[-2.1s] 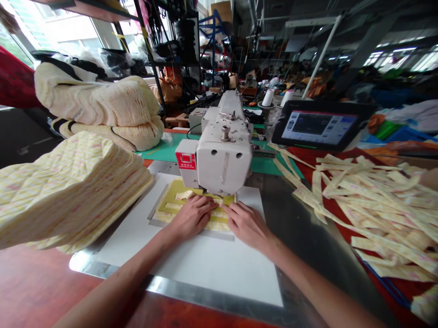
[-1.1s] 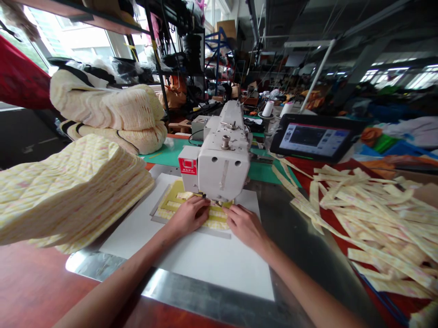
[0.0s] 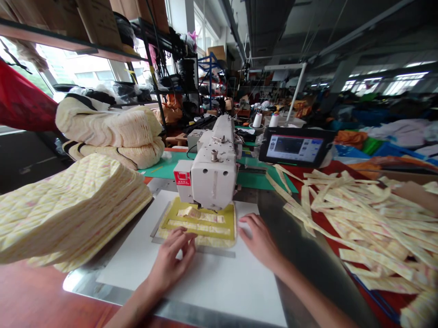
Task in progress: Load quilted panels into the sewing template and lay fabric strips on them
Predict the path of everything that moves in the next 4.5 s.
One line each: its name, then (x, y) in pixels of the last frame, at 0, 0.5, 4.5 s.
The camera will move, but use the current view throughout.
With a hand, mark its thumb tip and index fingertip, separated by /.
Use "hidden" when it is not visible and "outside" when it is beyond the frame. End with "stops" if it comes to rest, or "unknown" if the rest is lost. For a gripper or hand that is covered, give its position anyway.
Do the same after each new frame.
left hand: (191, 242)/(198, 239) (172, 267)/(174, 260) outside/(206, 302)
right hand: (241, 227)/(239, 223) (288, 237)/(288, 238) (283, 299)/(279, 293)

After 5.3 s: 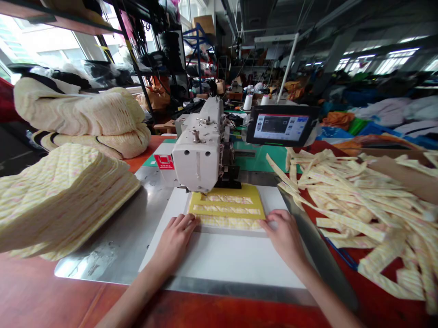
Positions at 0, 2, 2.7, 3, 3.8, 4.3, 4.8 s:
yellow fabric strip: hidden (229, 271) (237, 281) (240, 282) (237, 205) stops
left hand: (192, 229)/(201, 222) (224, 231)/(224, 229) (228, 237)/(228, 239) (229, 239)/(227, 239) (209, 234)/(211, 233) (189, 221)/(193, 221) (200, 210)/(206, 202)
right hand: (261, 220)/(266, 222) (232, 260)/(223, 253) (231, 236)/(233, 238) (232, 232)/(230, 235) (213, 207)/(210, 208) (210, 207)/(202, 206) (214, 206)/(204, 204)

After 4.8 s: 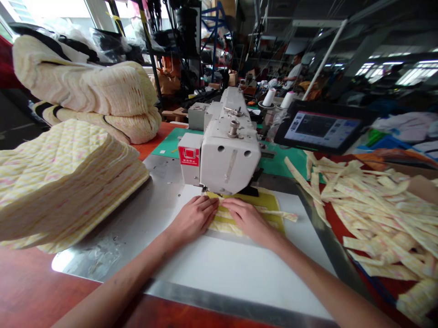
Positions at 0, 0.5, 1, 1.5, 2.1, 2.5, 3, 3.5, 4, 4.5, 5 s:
yellow quilted panel: (241, 217) (243, 217) (241, 212) (227, 216) (243, 220) (193, 206) stops
yellow fabric strip: (259, 210) (262, 210) (258, 205) (256, 209) (250, 209) (215, 203) (201, 203) (204, 201) (202, 200) (203, 201) (198, 203)
left hand: (217, 213)/(223, 205) (220, 214)/(223, 210) (217, 207)/(216, 207) (214, 222)/(215, 212) (222, 233)/(223, 233) (242, 226)/(253, 212) (215, 212)/(212, 210) (217, 212)/(213, 214) (217, 214)/(214, 210) (223, 211)/(222, 213) (228, 233)/(230, 234)
right hand: (232, 210)/(219, 205) (241, 215)/(227, 207) (238, 209)/(226, 199) (238, 215)/(228, 207) (285, 219)/(272, 212) (249, 214)/(244, 211) (216, 213)/(215, 208) (220, 212)/(218, 211) (220, 211)/(218, 212) (225, 209)/(223, 211) (246, 200)/(240, 203)

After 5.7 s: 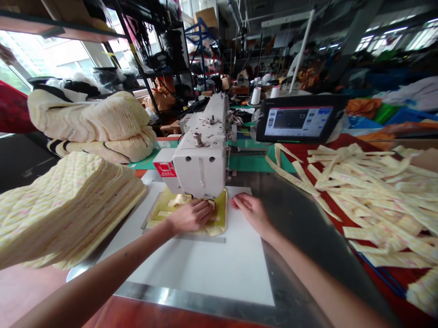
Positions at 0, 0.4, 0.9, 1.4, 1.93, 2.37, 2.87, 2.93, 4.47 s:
yellow quilted panel: (188, 214) (188, 214) (188, 215) (188, 215) (189, 215) (194, 211) (186, 213) (186, 215) (233, 218)
yellow fabric strip: (183, 199) (183, 199) (183, 200) (183, 201) (183, 199) (190, 197) (185, 198) (185, 200) (231, 202)
left hand: (212, 215)/(212, 213) (213, 216)/(213, 214) (200, 214)/(215, 209) (201, 214)/(214, 209) (203, 217)/(212, 211) (207, 208)/(212, 207) (200, 212)/(206, 210) (201, 214)/(207, 212) unknown
right hand: (233, 198)/(231, 202) (228, 205)/(225, 207) (219, 212)/(215, 209) (220, 218)/(214, 211) (223, 216)/(216, 210) (229, 211)/(220, 207) (222, 216)/(215, 216) (222, 218)/(216, 218) (276, 238)/(281, 231)

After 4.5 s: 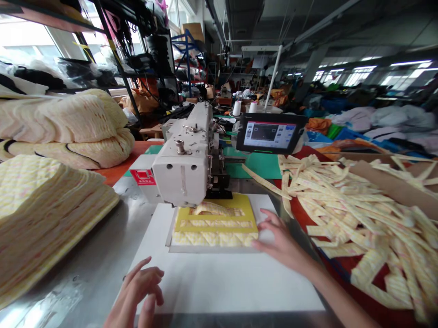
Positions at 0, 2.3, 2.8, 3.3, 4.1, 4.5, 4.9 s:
yellow quilted panel: hidden outside (106, 251) (220, 275) (219, 227) stops
right hand: (255, 242)/(259, 235) (217, 272)/(217, 254) unknown

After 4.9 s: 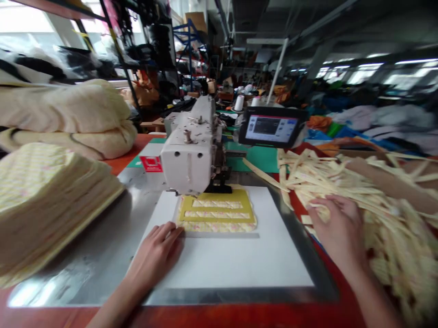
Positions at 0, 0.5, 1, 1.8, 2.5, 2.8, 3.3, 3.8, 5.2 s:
yellow fabric strip: hidden (316, 210) (333, 174) (215, 286) (219, 292) (218, 291) (219, 289) (228, 202) (230, 204)
left hand: (180, 239)/(185, 230) (181, 241)/(184, 234) (204, 251)/(214, 246) (211, 240)/(210, 240) (213, 242)/(210, 242) (211, 241)/(208, 241) (209, 240)/(203, 240) (199, 239)/(200, 240) (191, 214)/(197, 206)
right hand: (312, 205)/(313, 201) (314, 210)/(314, 209) (334, 174)/(335, 161) (212, 241)/(211, 238) (216, 242)/(215, 243) (213, 237)/(213, 239) (213, 238)/(210, 237) (199, 208)/(196, 209) (216, 209)/(204, 206)

